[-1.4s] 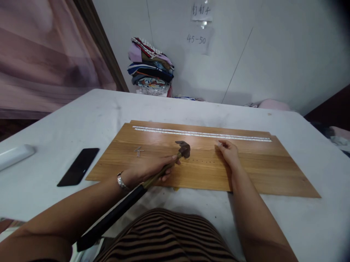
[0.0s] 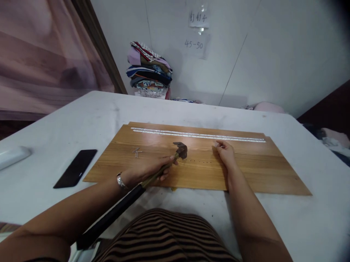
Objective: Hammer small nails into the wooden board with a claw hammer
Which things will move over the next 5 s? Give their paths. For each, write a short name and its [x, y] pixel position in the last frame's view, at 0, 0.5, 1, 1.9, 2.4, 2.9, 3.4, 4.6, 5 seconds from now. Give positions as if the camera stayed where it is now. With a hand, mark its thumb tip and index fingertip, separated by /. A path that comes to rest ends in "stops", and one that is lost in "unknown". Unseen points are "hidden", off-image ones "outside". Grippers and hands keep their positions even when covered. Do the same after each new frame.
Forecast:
claw hammer with yellow and black handle: [142, 188] [143, 188] [143, 188] [143, 187] [141, 181] [205, 150] [227, 174] [203, 203] [203, 205]
left hand: [175, 155]/[176, 165] [175, 156]/[176, 165] [176, 155]/[177, 165] [175, 156]/[176, 166] [174, 148]/[176, 157] [199, 98]/[200, 109] [194, 137]/[193, 143] [168, 152]/[169, 151] [168, 152]/[169, 151]

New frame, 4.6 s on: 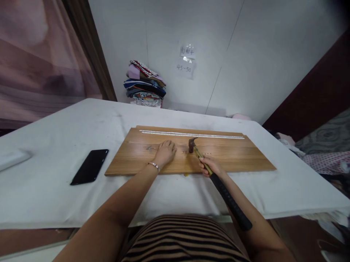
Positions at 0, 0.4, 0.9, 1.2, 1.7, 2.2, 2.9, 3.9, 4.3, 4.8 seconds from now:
claw hammer with yellow and black handle: [213, 176] [213, 177] [212, 177] [214, 176] [217, 175] [221, 166] [218, 175] stops
right hand: [199, 159]/[201, 159] [199, 160]/[200, 160] [198, 160]/[199, 160] [201, 159]/[200, 159] [202, 159]/[202, 159] [205, 154]/[205, 154] [203, 160]/[202, 159] stops

